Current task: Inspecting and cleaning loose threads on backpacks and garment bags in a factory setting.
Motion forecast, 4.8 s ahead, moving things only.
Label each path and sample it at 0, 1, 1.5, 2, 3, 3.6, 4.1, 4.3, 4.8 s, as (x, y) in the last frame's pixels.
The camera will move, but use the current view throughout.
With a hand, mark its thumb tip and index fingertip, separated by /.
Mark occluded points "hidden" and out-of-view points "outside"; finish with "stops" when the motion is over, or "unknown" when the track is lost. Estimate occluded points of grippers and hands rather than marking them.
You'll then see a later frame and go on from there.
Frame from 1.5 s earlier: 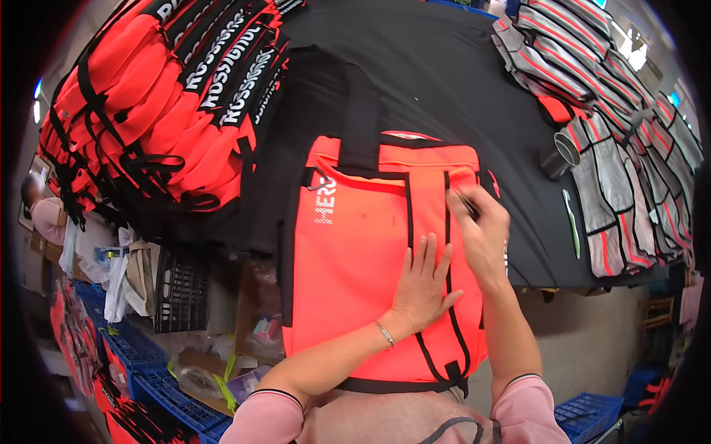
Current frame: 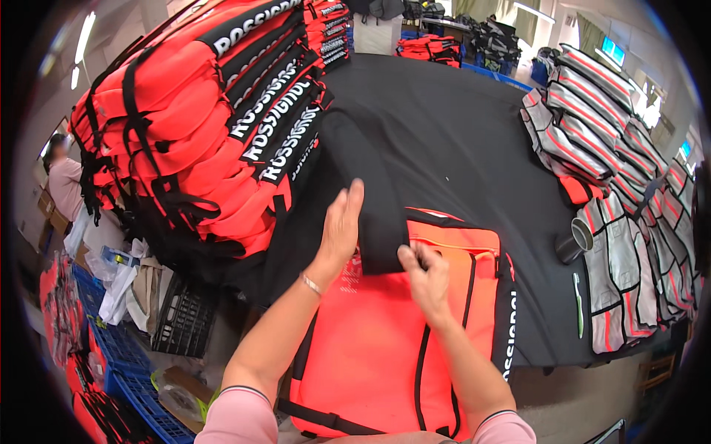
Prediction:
neon orange backpack: (400, 327) (407, 325) (419, 333) (416, 329) (407, 346) (406, 346) (403, 350) (401, 350) (407, 344)
thread snips with orange cord: (420, 260) (445, 323) (448, 363) (441, 364) (421, 402) (418, 393) (438, 414) (438, 421) outside
left hand: (356, 191)/(360, 185) (423, 370)/(428, 350) (414, 364)/(420, 350) (413, 366)/(419, 352) (358, 420)/(356, 416) (364, 423)/(377, 421) (370, 417)/(376, 427) (372, 416)/(379, 425) (377, 420)/(368, 418)
right hand: (403, 247)/(406, 260) (427, 324)/(416, 325) (444, 366)/(448, 361) (438, 365)/(445, 361) (400, 402)/(399, 394) (399, 398)/(417, 376) (407, 416)/(424, 423) (408, 424)/(420, 429) outside

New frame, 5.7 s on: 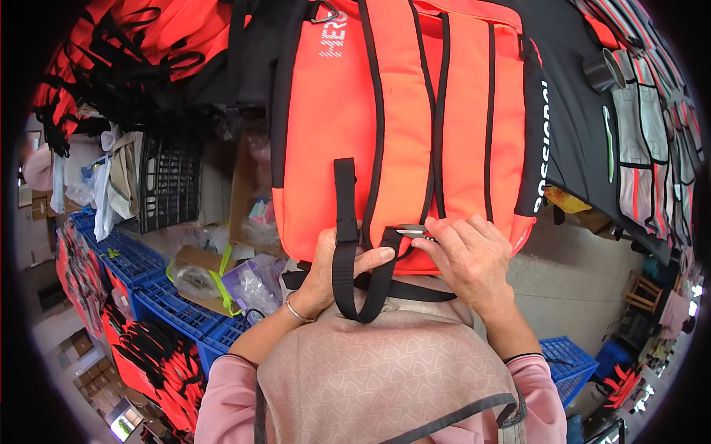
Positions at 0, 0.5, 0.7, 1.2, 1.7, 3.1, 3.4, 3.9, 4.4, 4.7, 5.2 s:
thread snips with orange cord: (420, 232) (421, 233) (427, 234) (432, 232) (441, 220) (407, 197) (407, 193) (402, 196) stops
left hand: (391, 249)/(371, 253) (394, 252)/(371, 255) (396, 252)/(375, 253) (394, 252)/(377, 249) (389, 252)/(377, 250) (362, 249)/(365, 231) (358, 236)/(362, 230) (363, 237)/(364, 230) (349, 229)/(352, 222) (366, 242)/(372, 239) (354, 241)/(357, 221)
right hand: (421, 243)/(435, 223) (420, 240)/(435, 230) (423, 239)/(436, 228) (423, 236)/(437, 232) (432, 235)/(436, 220) (393, 202)/(410, 167) (393, 198)/(406, 169) (388, 196)/(405, 165) (386, 198)/(407, 168) stops

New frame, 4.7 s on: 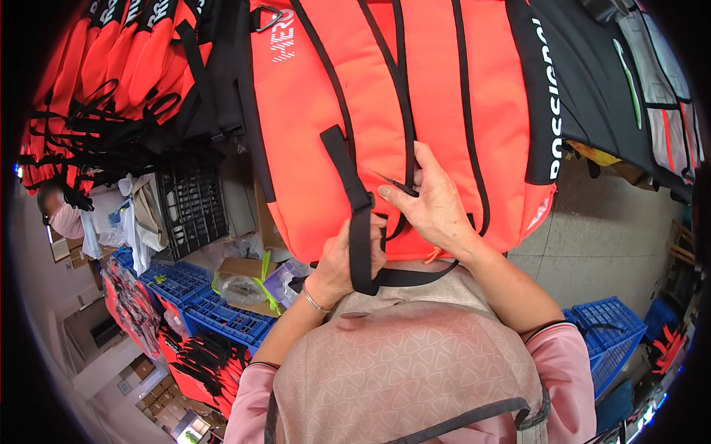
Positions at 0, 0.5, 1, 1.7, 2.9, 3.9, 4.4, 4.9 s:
neon orange backpack: (400, 111) (398, 111) (399, 112) (389, 97) (383, 87) (394, 95) (380, 108) (374, 94)
thread snips with orange cord: (401, 186) (401, 185) (401, 183) (443, 207) (302, 35) outside (352, 6) (316, 99)
left hand: (374, 236)/(378, 233) (362, 238)/(360, 217) (362, 238)/(366, 230) (247, 249)/(253, 255) (337, 173)/(320, 151) (364, 211)/(346, 183) (353, 207)/(326, 181) (275, 129)/(295, 137)
right hand: (386, 191)/(403, 154) (384, 188)/(403, 154) (386, 189)/(401, 159) (438, 210)/(453, 205) (266, 54)/(305, 56) outside (318, 14)/(323, 32) (288, 127)/(314, 106)

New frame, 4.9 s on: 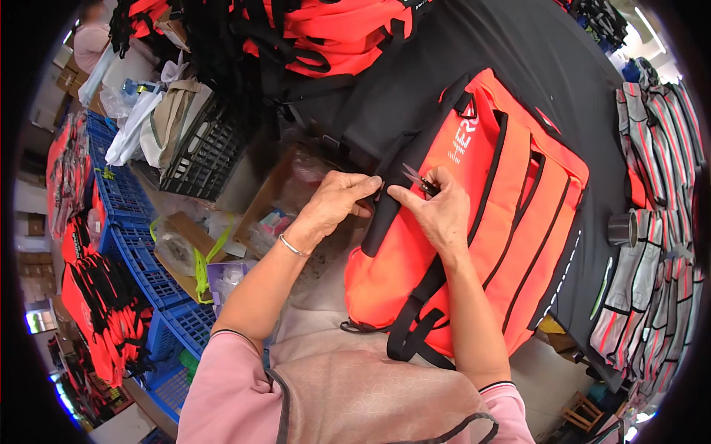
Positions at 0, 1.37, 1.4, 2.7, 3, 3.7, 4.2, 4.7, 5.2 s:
neon orange backpack: (472, 222) (425, 190) (426, 190) (436, 189) (459, 186) (429, 182) (459, 199) (450, 192) (453, 191)
thread snips with orange cord: (422, 183) (595, 246) stops
green and white toothbrush: (603, 286) (596, 274) (595, 274) (619, 245) (614, 241) (621, 250) (573, 219) (544, 196) (545, 226)
left hand: (382, 180)/(381, 194) (336, 97)/(339, 85) (336, 96)/(338, 85) (325, 263)/(292, 224) (319, 241)/(299, 208) (288, 107)/(296, 85) (512, 225)/(531, 198) (507, 219)/(515, 205) (508, 219)/(515, 207)
right hand: (395, 190)/(424, 191) (592, 273)/(602, 271) (592, 279)/(602, 279) (623, 258)/(621, 258) (617, 254)/(615, 255) (616, 274)/(617, 263) (579, 246)/(580, 232) (559, 216)/(556, 204) (565, 253)/(566, 242)

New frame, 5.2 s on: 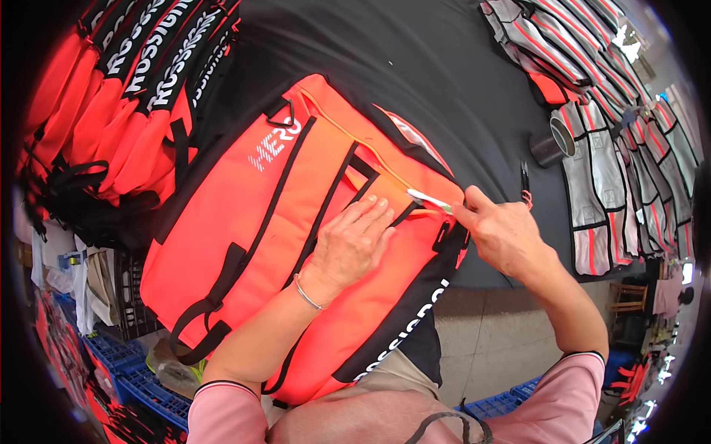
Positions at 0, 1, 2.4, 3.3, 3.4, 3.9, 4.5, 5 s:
green and white toothbrush: (442, 205) (400, 175) (356, 150) (354, 128) (348, 146) (347, 145) (429, 189) (560, 215)
left hand: (388, 229)/(389, 213) (339, 159)/(347, 120) (326, 195)/(324, 167) (327, 194)/(322, 171) (325, 194)/(320, 171) (325, 194)/(318, 171) (320, 191)/(316, 169) (302, 183)/(300, 165)
right hand: (477, 226)/(470, 214) (434, 193)/(425, 182) (391, 167)/(379, 154) (394, 147)/(381, 133) (383, 160)/(371, 147) (378, 162)/(363, 144) (462, 203)/(459, 194) (568, 242)/(569, 230)

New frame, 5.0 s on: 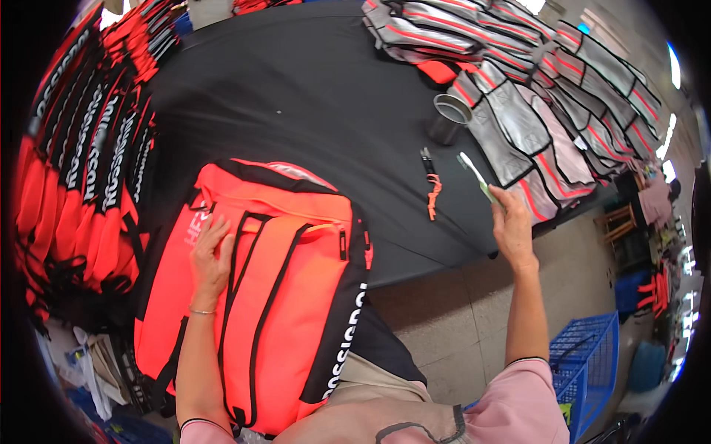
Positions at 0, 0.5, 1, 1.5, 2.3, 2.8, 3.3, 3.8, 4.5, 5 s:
neon orange backpack: (258, 286) (256, 293) (249, 302) (247, 317) (180, 194) (273, 227) (273, 228) (277, 226) (274, 223) (247, 196)
green and white toothbrush: (481, 181) (499, 182) (499, 182) (499, 182) (499, 182) (499, 182) (499, 182) (499, 182) hidden hidden
left hand: (234, 238)/(229, 224) (157, 284)/(149, 273) (178, 320)/(161, 321) (174, 321)/(169, 321) (114, 272)/(133, 285) (191, 286)/(179, 276) (197, 282)/(197, 272) (197, 281)/(193, 273) (182, 260)/(180, 258) (151, 211)/(147, 203)
right hand: (496, 203)/(492, 191) (486, 208)/(488, 197) (344, 309)/(346, 294) (365, 248)/(360, 241) (530, 70)/(507, 46) (359, 194)/(377, 164) (356, 204)/(373, 172) (357, 209)/(377, 177) (379, 167)/(405, 150) (384, 187)/(408, 175)

